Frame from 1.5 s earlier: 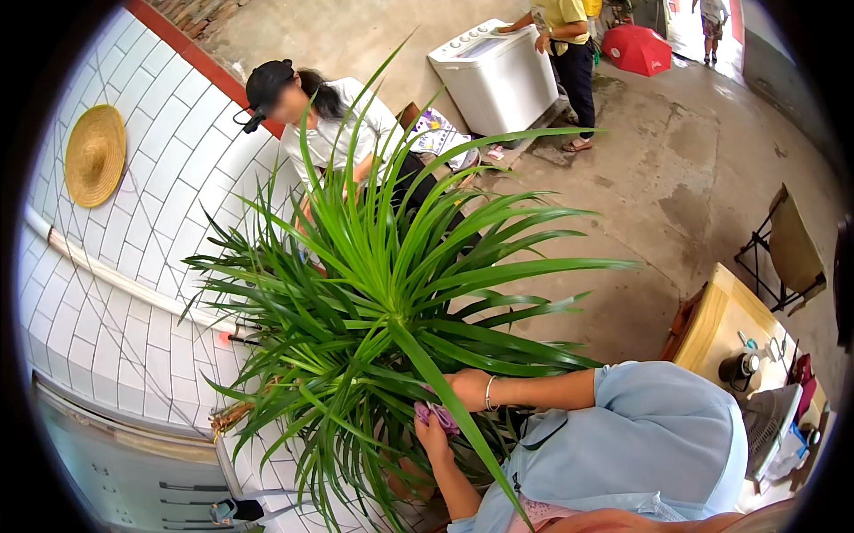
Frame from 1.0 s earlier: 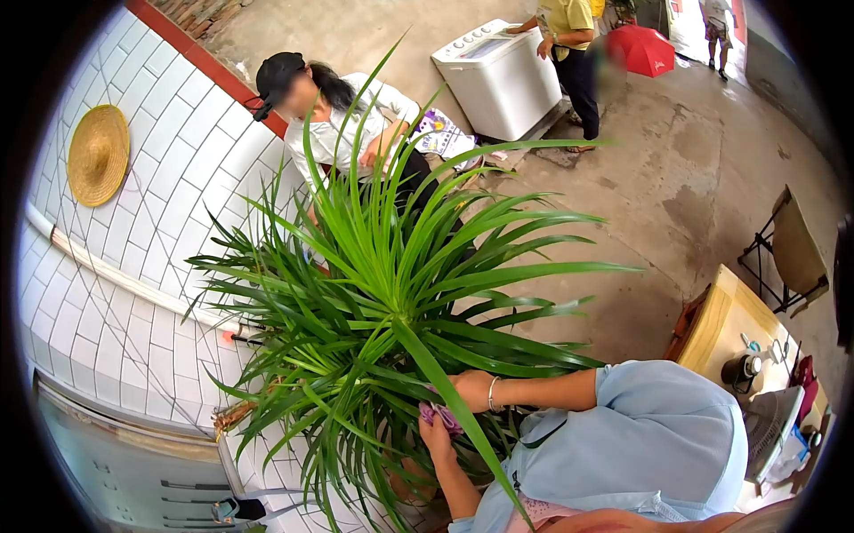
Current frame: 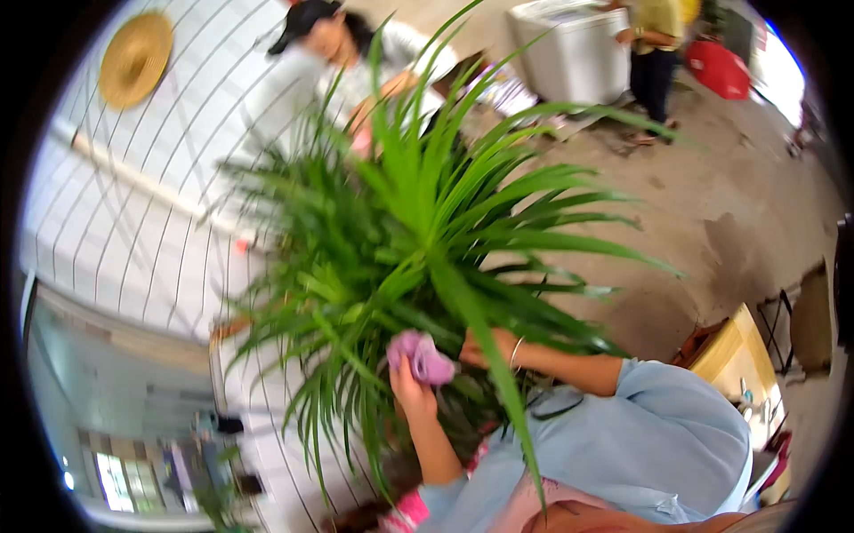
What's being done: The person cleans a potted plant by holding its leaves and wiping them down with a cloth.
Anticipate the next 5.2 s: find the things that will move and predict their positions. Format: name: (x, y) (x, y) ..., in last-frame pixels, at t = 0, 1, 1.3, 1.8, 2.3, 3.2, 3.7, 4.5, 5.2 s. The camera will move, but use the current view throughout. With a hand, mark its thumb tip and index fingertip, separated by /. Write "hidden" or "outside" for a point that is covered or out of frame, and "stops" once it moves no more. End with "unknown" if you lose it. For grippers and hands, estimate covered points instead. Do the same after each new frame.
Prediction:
purple cleaning cloth: (422, 358) (439, 330) (462, 353) (502, 400) (407, 357) (456, 377) (460, 384) (466, 421) (477, 403)
left hand: (402, 351)/(401, 339) (434, 312)/(434, 306) (459, 336)/(459, 328) (504, 411)/(502, 381) (408, 344)/(401, 333) (455, 372)/(440, 358) (459, 378)/(448, 366) (453, 378)/(456, 372) (453, 368)/(460, 355)
right hand: (466, 356)/(467, 352) (461, 340)/(471, 339) (456, 327)/(458, 319) (464, 338)/(456, 312) (452, 341)/(441, 320) (519, 514)/(501, 513) (505, 517)/(518, 515) (412, 373)/(415, 373) (454, 369)/(448, 340)

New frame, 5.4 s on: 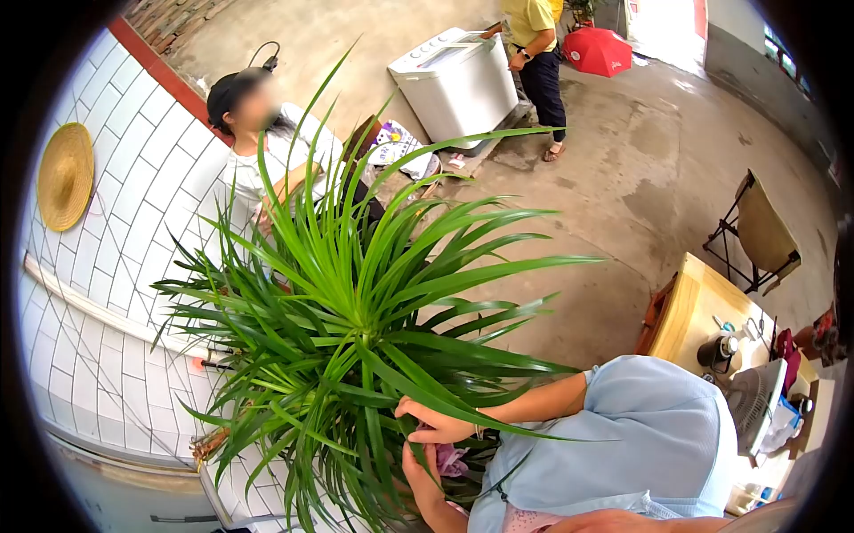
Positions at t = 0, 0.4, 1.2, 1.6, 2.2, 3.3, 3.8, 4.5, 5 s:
purple cleaning cloth: (448, 460) (426, 445) (426, 437) (405, 460) outside (344, 420) (345, 366) (351, 409) (378, 491)
left hand: (418, 437)/(417, 424) (410, 442)/(405, 430) (412, 436)/(398, 425) (396, 475)/(390, 456) outside (318, 418)/(327, 401) (348, 370)/(341, 358) (364, 422)/(359, 407) (359, 505)/(368, 486)
right hand: (414, 434)/(400, 409) (418, 433)/(407, 409) (416, 430)/(409, 417) (404, 378)/(399, 389) (337, 424)/(331, 426) (346, 394)/(349, 398) (356, 399)/(354, 408) (356, 384)/(350, 396) (341, 395)/(333, 391)

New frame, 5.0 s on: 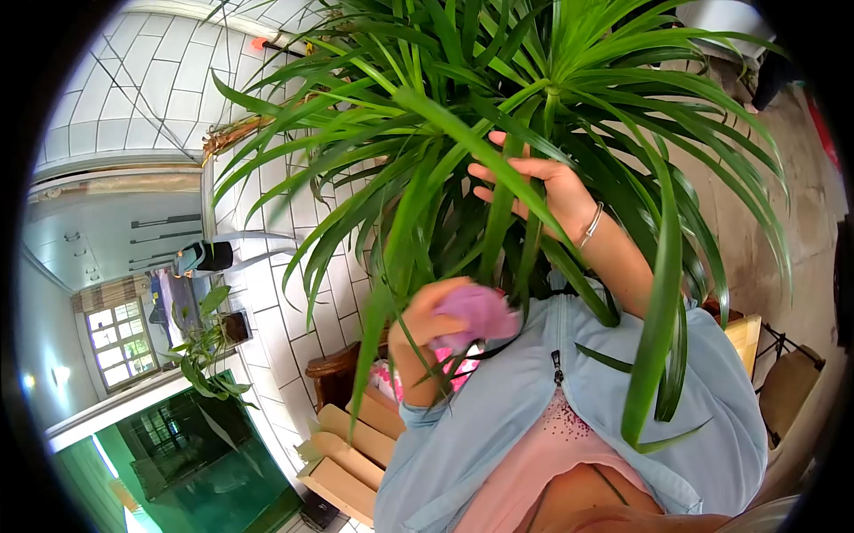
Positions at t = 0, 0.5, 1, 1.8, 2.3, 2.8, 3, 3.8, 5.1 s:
purple cleaning cloth: (475, 317) (471, 266) (409, 311) (457, 214) (459, 198) (451, 144) (459, 185) (429, 156) (435, 250)
left hand: (440, 327)/(458, 298) (456, 253)/(459, 229) (379, 304)/(383, 279) (473, 217)/(471, 203) (467, 222)/(475, 168) (449, 148)/(454, 137) (452, 183)/(466, 180) (418, 180)/(423, 165) (446, 267)/(443, 247)
right hand: (513, 156)/(492, 139) (447, 142)/(435, 155) (447, 176)/(438, 181) (474, 163)/(455, 185) (455, 194)/(449, 199) (454, 191)/(445, 196) (465, 210)/(455, 202) (467, 196)/(451, 191) (447, 197)/(439, 201)

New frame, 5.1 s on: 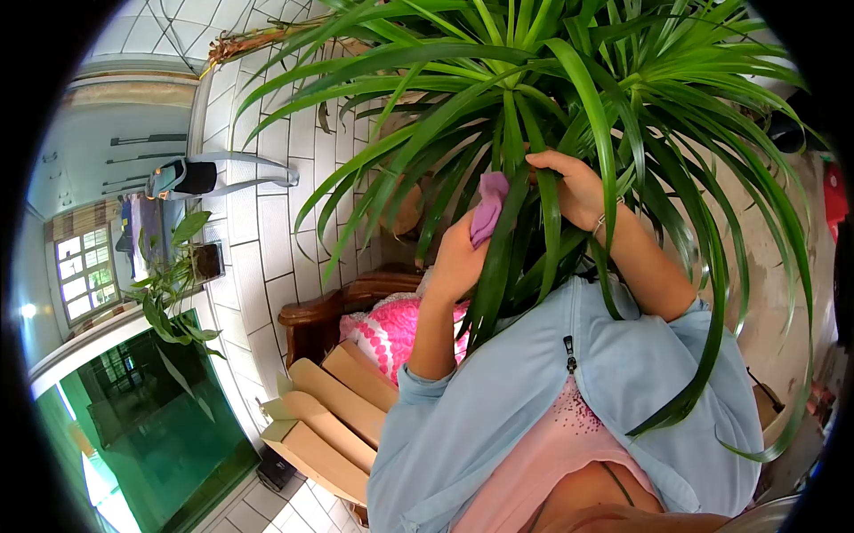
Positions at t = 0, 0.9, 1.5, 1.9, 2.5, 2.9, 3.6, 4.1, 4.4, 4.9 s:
purple cleaning cloth: (488, 207) (433, 105) (445, 93) (453, 104) (442, 115) (382, 175) (191, 286) (336, 126) (377, 117) (447, 107)
left hand: (499, 227)/(496, 205) (444, 118)/(443, 89) (461, 96)/(455, 80) (474, 107)/(473, 100) (459, 120)/(462, 109) (399, 173)/(392, 163) (183, 280)/(186, 286) (331, 122)/(331, 117) (428, 96)/(440, 87) (438, 81)/(453, 86)
right hand: (530, 152)/(513, 154) (540, 170)/(534, 175) (540, 151)/(525, 156) (543, 153)/(526, 156) (539, 157)/(526, 161) (562, 181)/(544, 177) (522, 179)/(539, 163) (460, 143)/(441, 110) (469, 162)/(456, 141) (469, 172)/(474, 168)

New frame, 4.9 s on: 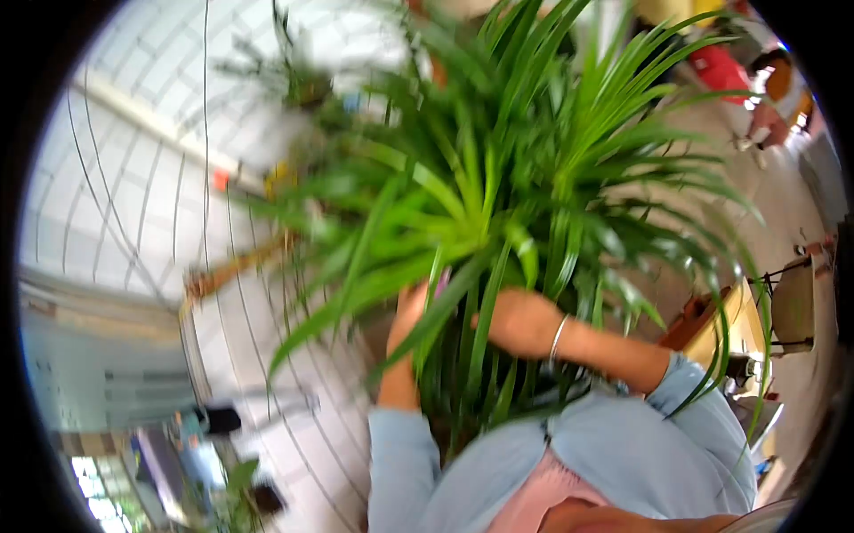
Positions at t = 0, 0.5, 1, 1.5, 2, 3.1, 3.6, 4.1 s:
purple cleaning cloth: (442, 284) (440, 292) (441, 271) (413, 275) (379, 281) (424, 257) (421, 259) hidden
left hand: (426, 265)/(436, 264) (428, 275)/(440, 273) (457, 272)/(458, 267) (470, 255)/(468, 249) (372, 257)/(372, 257) (448, 252)/(452, 239) (419, 227)/(429, 224) (402, 227)/(406, 224)
right hand: (493, 326)/(493, 320) (484, 330)/(480, 319) (478, 328)/(476, 317) (472, 337)/(472, 332) (493, 323)/(478, 312) (486, 329)/(484, 319) (489, 330)/(486, 320) (483, 334)/(487, 323)

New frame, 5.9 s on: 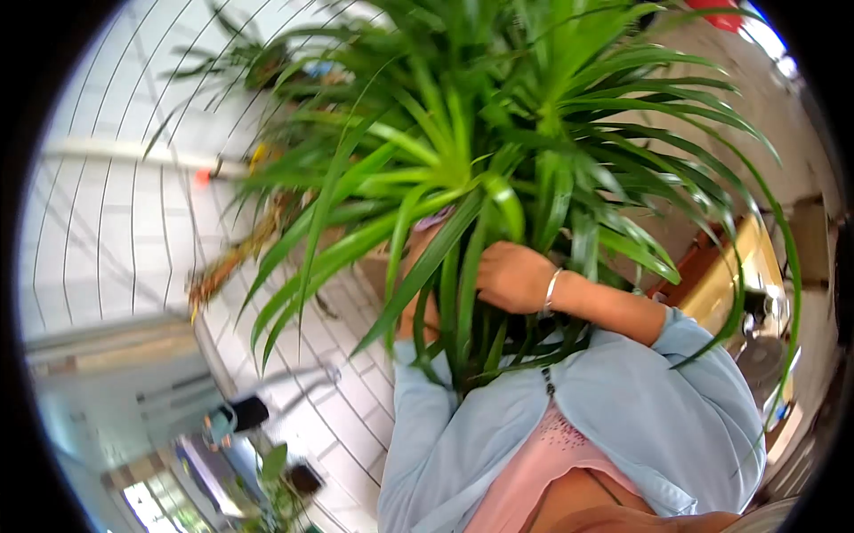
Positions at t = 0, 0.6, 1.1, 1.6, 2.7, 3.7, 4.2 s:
purple cleaning cloth: (432, 216) (340, 268) (326, 344) (363, 253) (398, 146) (337, 172) (175, 348)
left hand: (432, 209)/(437, 206) (321, 254)/(320, 245) (302, 331)/(312, 323) (347, 257)/(345, 223) (412, 120)/(389, 117) (313, 150)/(308, 150) (157, 386)/(155, 360)

